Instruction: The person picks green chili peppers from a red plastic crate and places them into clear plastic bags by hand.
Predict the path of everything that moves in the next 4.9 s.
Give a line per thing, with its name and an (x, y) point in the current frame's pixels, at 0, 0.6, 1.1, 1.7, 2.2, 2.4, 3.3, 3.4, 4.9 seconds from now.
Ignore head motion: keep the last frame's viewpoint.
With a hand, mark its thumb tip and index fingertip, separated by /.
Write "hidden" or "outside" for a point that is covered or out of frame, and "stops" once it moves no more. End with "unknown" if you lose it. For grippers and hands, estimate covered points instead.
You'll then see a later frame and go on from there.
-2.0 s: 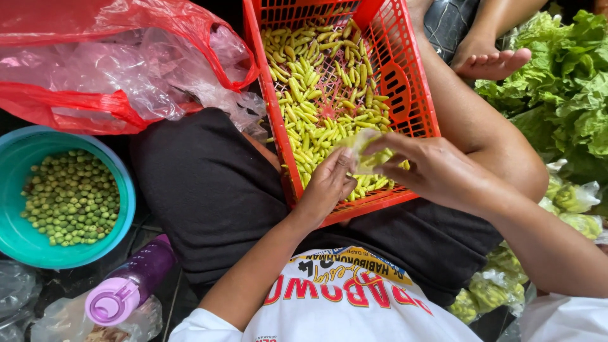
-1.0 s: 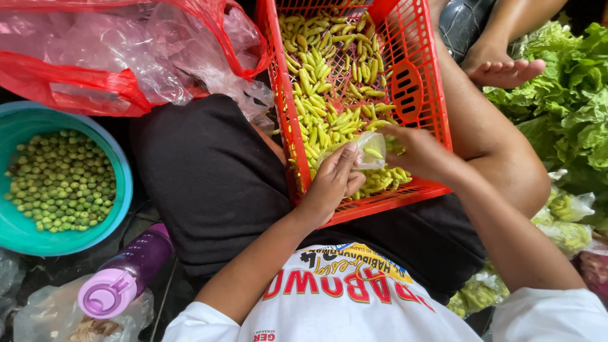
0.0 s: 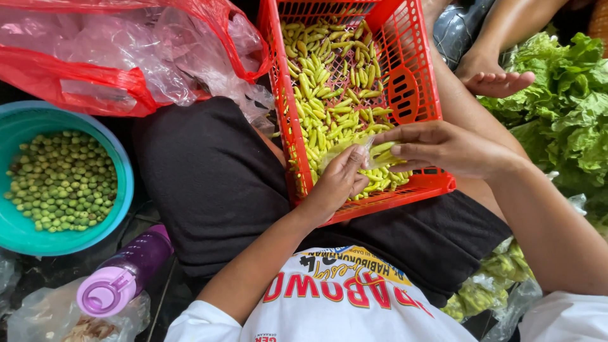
small clear plastic bag: (356, 152) (365, 146) (367, 149) (358, 153) (346, 146) (355, 152) (356, 144) (359, 144) (354, 138)
handful of green chili peppers: hidden hidden hidden (395, 151) (387, 147) (377, 154) hidden hidden hidden
left hand: (364, 151)/(370, 166) (349, 142)/(354, 162) (349, 143)/(356, 162) (355, 147)/(359, 167) (360, 150)/(365, 168) (356, 149)/(363, 167) (344, 141)/(354, 161) (344, 140)/(354, 160) (346, 141)/(355, 156)
right hand: (396, 152)/(370, 143) (376, 138)/(367, 123) (358, 174)/(359, 151) (384, 167)/(377, 155) (389, 138)/(367, 136) (382, 151)/(365, 138) (349, 156)/(335, 128) (357, 161)/(349, 137) (361, 154)/(356, 137)

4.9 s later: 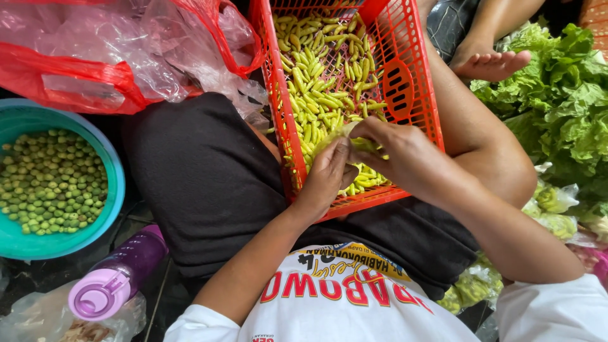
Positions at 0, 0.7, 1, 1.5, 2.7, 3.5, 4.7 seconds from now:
small clear plastic bag: (351, 137) (356, 141) (366, 135) (358, 129) (352, 142) (350, 144) (363, 148)
right hand: (359, 153)/(353, 136) (375, 136)/(370, 124) (387, 129)/(388, 118) (380, 119)/(370, 104) (373, 153)/(364, 147) (377, 161)/(369, 152) (390, 136)/(383, 124)

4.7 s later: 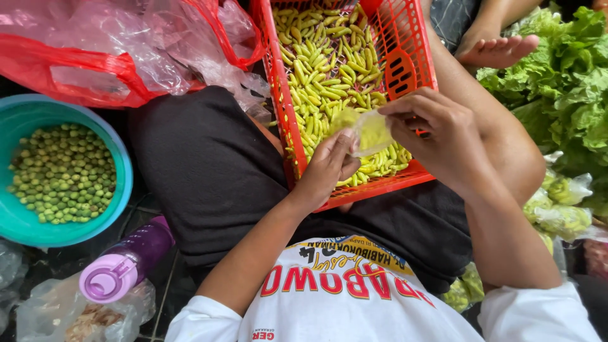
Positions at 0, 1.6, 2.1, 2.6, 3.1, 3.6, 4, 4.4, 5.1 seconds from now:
small clear plastic bag: (362, 131) (410, 102) (377, 168) (375, 167) (546, 270) (394, 189) (380, 202) (392, 195) (374, 189)
left hand: (347, 130)/(354, 149) (368, 148)/(366, 163) (388, 194)/(387, 188) (365, 170)/(383, 177) (435, 300)/(446, 298) (391, 229)/(394, 230) (364, 211)/(392, 219) (364, 217)/(381, 230) (360, 227)/(385, 236)
right hand: (389, 118)/(382, 106) (376, 139)/(380, 117) (448, 205)/(437, 231) (402, 203)/(409, 225) (445, 208)/(433, 224) (436, 217)/(408, 211) (396, 215)/(389, 211) (393, 222)/(389, 217) (383, 225)/(387, 213)

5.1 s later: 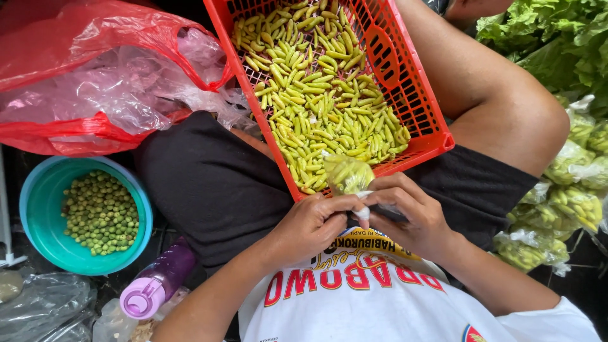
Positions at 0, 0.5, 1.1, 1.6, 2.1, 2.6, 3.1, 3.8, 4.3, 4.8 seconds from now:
small clear plastic bag: (350, 179) (347, 193) (349, 187) (351, 182) (348, 177) (347, 178) (353, 185) (366, 192) (386, 192) (387, 205)
left hand: (342, 218)/(366, 223) (346, 233)/(376, 239) (340, 227)/(364, 230) (347, 227)/(371, 220) (352, 217)/(358, 229) (353, 219)/(353, 236) (356, 224)/(353, 239) (353, 209)/(364, 224) (363, 214)/(384, 227) (363, 232)/(391, 235)
right hand: (364, 212)/(364, 200) (374, 229)/(377, 224) (367, 220)/(385, 224) (364, 213)/(398, 192) (364, 203)/(358, 205) (358, 205)/(369, 205) (355, 221)/(369, 216) (363, 229)/(371, 223) (406, 217)/(406, 213) (415, 229)/(417, 227)

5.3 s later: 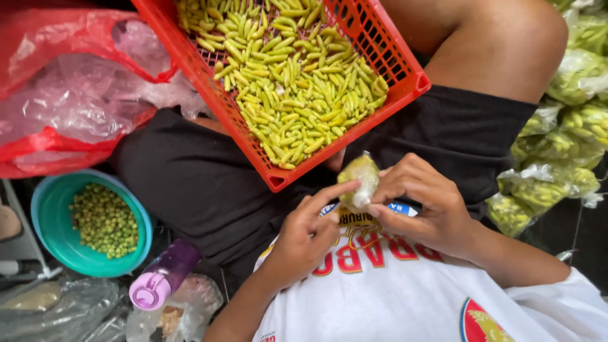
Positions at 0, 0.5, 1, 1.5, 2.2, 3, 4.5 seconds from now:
small clear plastic bag: (359, 182) (344, 175) outside hidden hidden hidden hidden
left hand: (337, 219)/(356, 186) (357, 209)/(370, 174) (354, 215)/(369, 178) (328, 205)/(347, 202) (327, 191)/(348, 191) (340, 188)/(357, 190) (337, 189)/(357, 192)
right hand: (369, 212)/(373, 204) (355, 221)/(360, 219) outside unknown

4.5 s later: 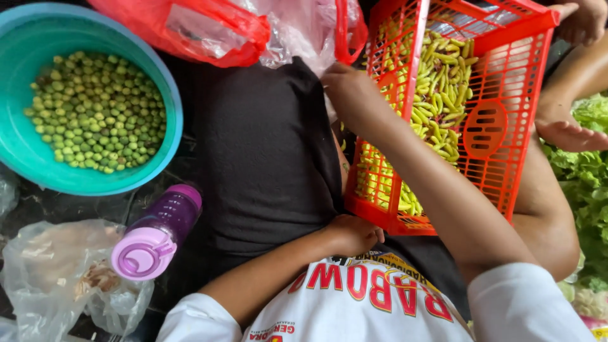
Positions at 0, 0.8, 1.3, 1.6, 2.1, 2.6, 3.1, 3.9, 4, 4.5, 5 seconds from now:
small clear plastic bag: hidden (436, 176) (415, 177) (416, 177) (423, 224) (430, 227) (434, 232) (416, 212) (419, 215) (420, 198) (482, 203)
handful of green chili peppers: hidden hidden hidden hidden hidden hidden hidden hidden hidden (429, 169) (523, 187)
left hand: (375, 233)/(381, 243) (405, 253)/(406, 259) (388, 253)/(378, 254) (419, 248)/(416, 246) (420, 245)/(425, 258) (438, 257)/(425, 260) (414, 255)/(423, 267) (404, 234)/(412, 245) (407, 236)/(418, 249) (412, 229)/(421, 235) (480, 238)/(496, 244)
right hand: (333, 92)/(322, 94) (491, 242)/(487, 230) (439, 282)/(438, 249) (460, 256)/(449, 237) (450, 246)/(451, 250) (447, 238)/(439, 231) (463, 243)/(450, 224) (392, 71)/(398, 46) (393, 88)/(399, 63) (415, 177)/(419, 158) (520, 173)/(503, 158)

